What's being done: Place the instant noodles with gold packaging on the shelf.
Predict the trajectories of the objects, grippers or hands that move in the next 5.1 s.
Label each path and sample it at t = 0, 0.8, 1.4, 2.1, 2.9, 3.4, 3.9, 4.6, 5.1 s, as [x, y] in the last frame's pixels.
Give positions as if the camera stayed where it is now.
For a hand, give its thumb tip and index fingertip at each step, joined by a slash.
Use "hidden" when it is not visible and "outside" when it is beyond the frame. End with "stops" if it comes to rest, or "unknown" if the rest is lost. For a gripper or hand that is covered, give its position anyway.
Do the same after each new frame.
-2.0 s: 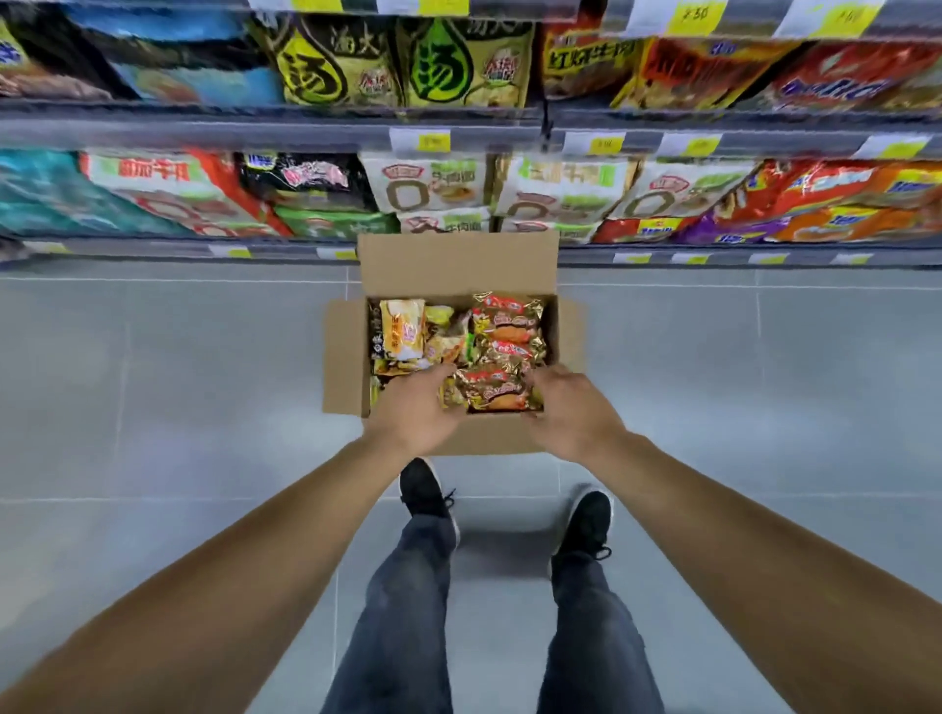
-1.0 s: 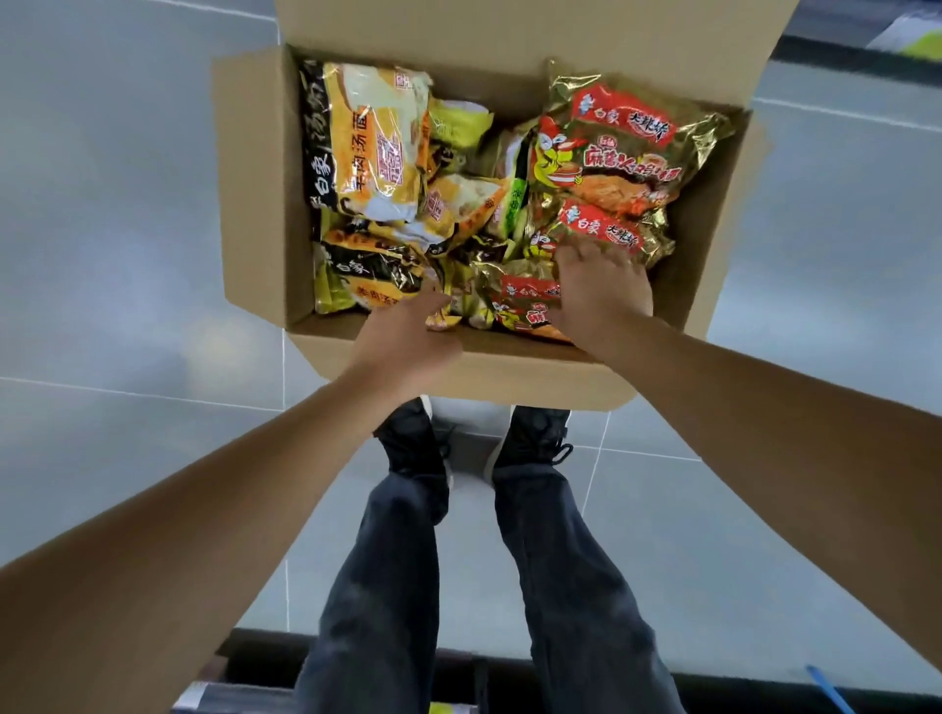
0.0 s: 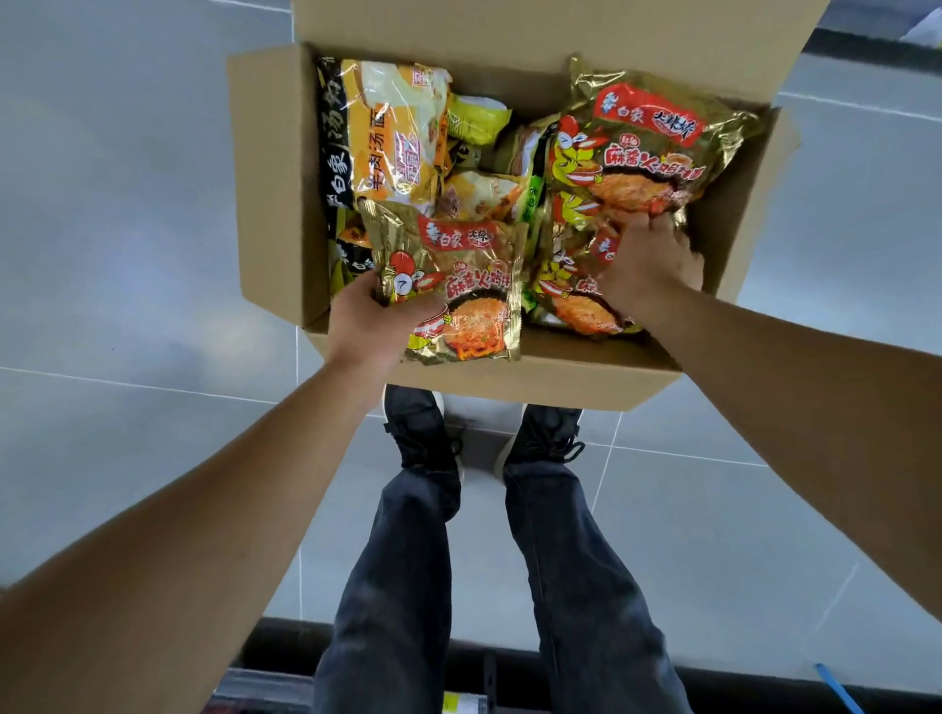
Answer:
gold instant noodle packet: [589, 274] outside hidden hidden hidden hidden hidden hidden hidden
right hand: [610, 280]/[633, 224] outside unknown

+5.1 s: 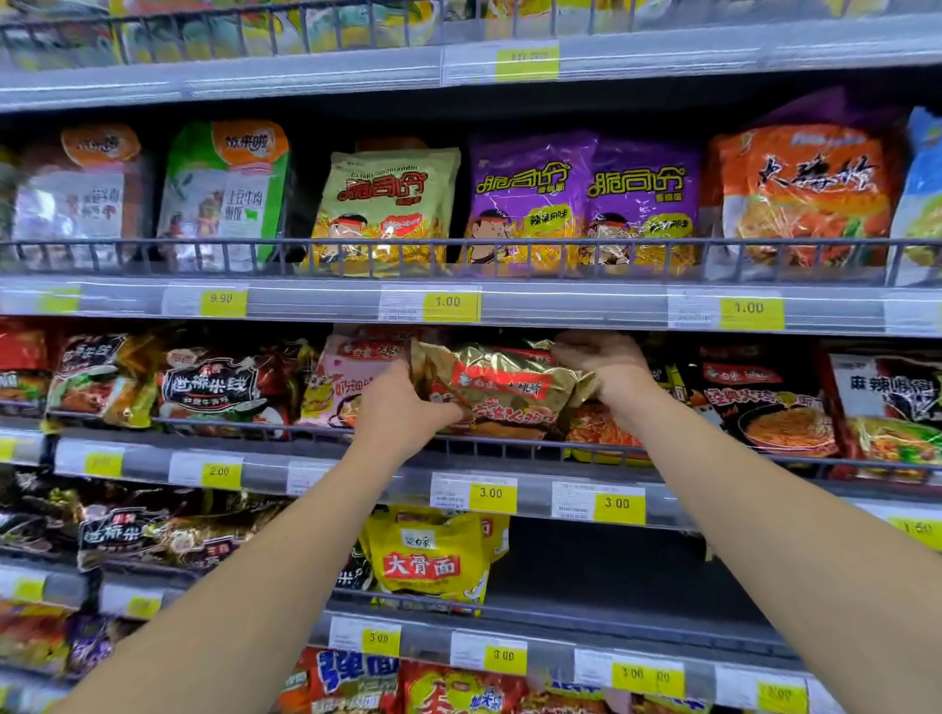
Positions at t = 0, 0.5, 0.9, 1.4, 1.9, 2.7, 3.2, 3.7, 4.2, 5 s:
gold instant noodle packet: [500, 390] [495, 392] [499, 386] [497, 375] [494, 370] stops
left hand: [465, 402]/[431, 379] [474, 396]/[422, 364] [478, 394]/[471, 376] [478, 396]/[484, 368] [465, 383]/[470, 370] [431, 427]/[424, 419] [316, 454]/[310, 407] [340, 430]/[328, 402] [326, 418]/[313, 385] [306, 422]/[307, 386]
right hand: [548, 357]/[549, 344] [548, 371]/[539, 349] [536, 355]/[573, 367] [554, 345]/[575, 360] [523, 393]/[501, 367] [511, 432]/[509, 411] [385, 412]/[412, 442] [390, 407]/[416, 408] [380, 414]/[393, 407] [386, 410]/[421, 385]

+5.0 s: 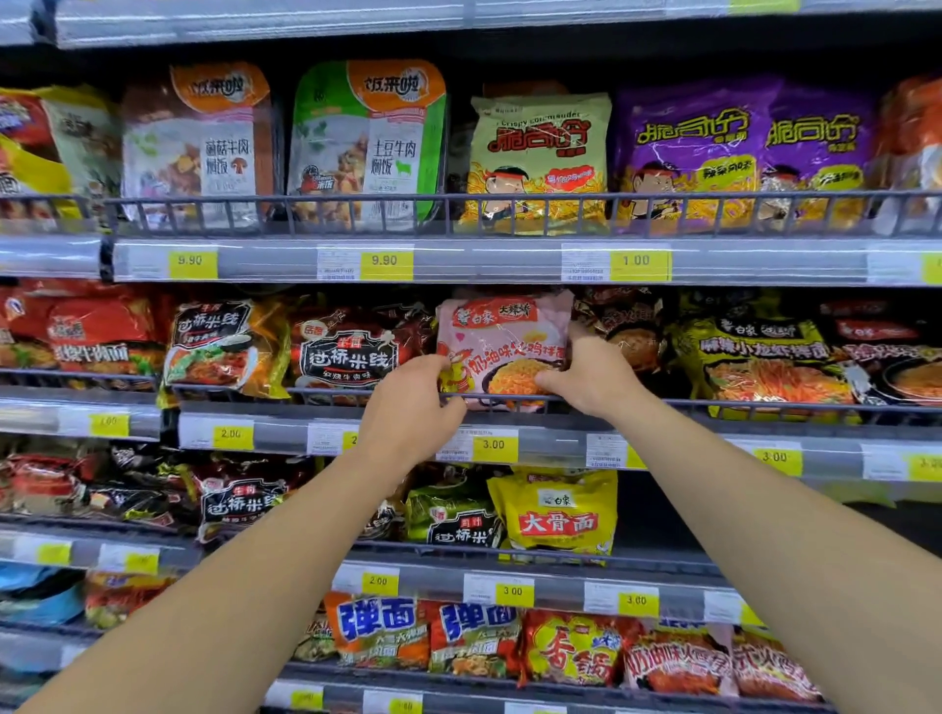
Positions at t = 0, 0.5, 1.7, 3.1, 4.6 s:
left hand: [460, 389]/[449, 353] [454, 411]/[446, 370] outside outside outside
right hand: [529, 376]/[556, 350] [539, 395]/[591, 368] outside outside outside

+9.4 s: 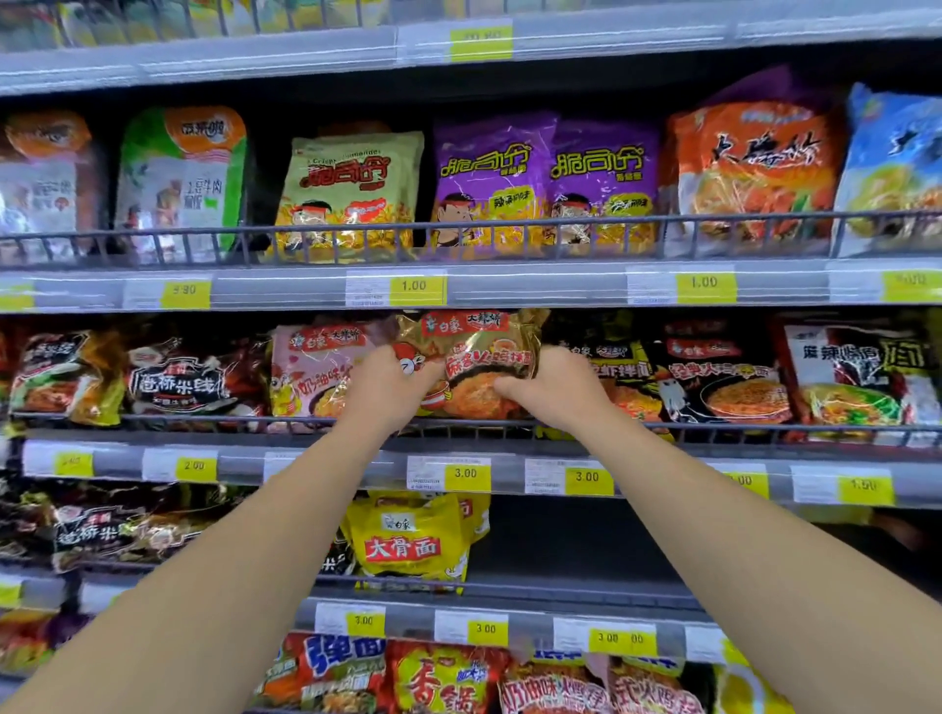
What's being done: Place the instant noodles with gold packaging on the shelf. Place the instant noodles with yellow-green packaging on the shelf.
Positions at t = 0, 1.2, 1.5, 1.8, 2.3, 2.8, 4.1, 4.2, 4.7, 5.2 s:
gold instant noodle packet: [471, 364] [456, 375] [458, 373] [450, 372] [451, 366] [451, 366] hidden hidden hidden hidden
pink instant noodle packet: [327, 371] [353, 376] [353, 377] [346, 374] [338, 362] [338, 362] hidden hidden hidden hidden
left hand: [438, 356]/[403, 380] [359, 373]/[347, 325] [354, 382]/[354, 326] [363, 381]/[350, 339] [348, 398]/[354, 365] [312, 581]/[325, 518] outside outside outside outside
right hand: [488, 378]/[519, 390] [488, 369]/[485, 324] [461, 386]/[467, 353] [449, 390]/[475, 383] [410, 422]/[434, 376] [371, 623]/[412, 545] outside outside outside outside

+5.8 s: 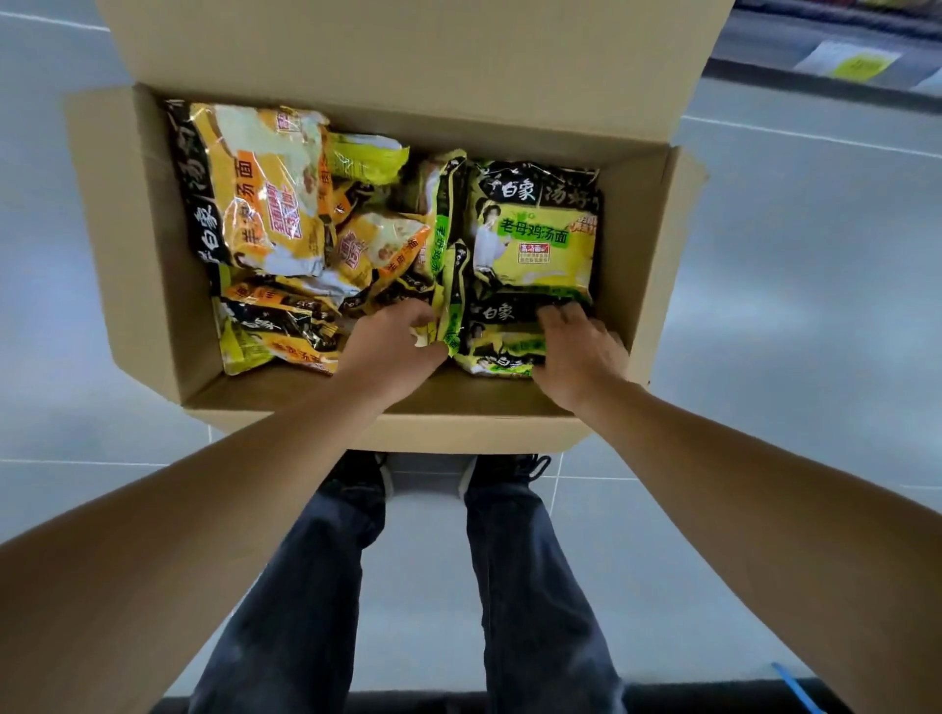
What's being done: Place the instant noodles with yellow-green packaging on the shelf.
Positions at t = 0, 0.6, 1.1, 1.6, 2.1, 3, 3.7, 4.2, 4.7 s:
yellow-green instant noodle packet: [515, 333] [492, 340] [403, 260] [409, 267] [334, 375] hidden hidden hidden hidden
yellow-green instant noodle packet: [533, 228] [533, 228] [531, 227] [543, 291] [766, 354] hidden hidden hidden hidden
left hand: [443, 341]/[438, 308] [462, 358]/[463, 318] [380, 259]/[372, 275] [398, 277]/[385, 295] [320, 426]/[267, 468] unknown
right hand: [544, 365]/[543, 318] [525, 351]/[507, 315] [525, 244]/[548, 167] [533, 289]/[580, 236] [793, 357]/[825, 307] unknown

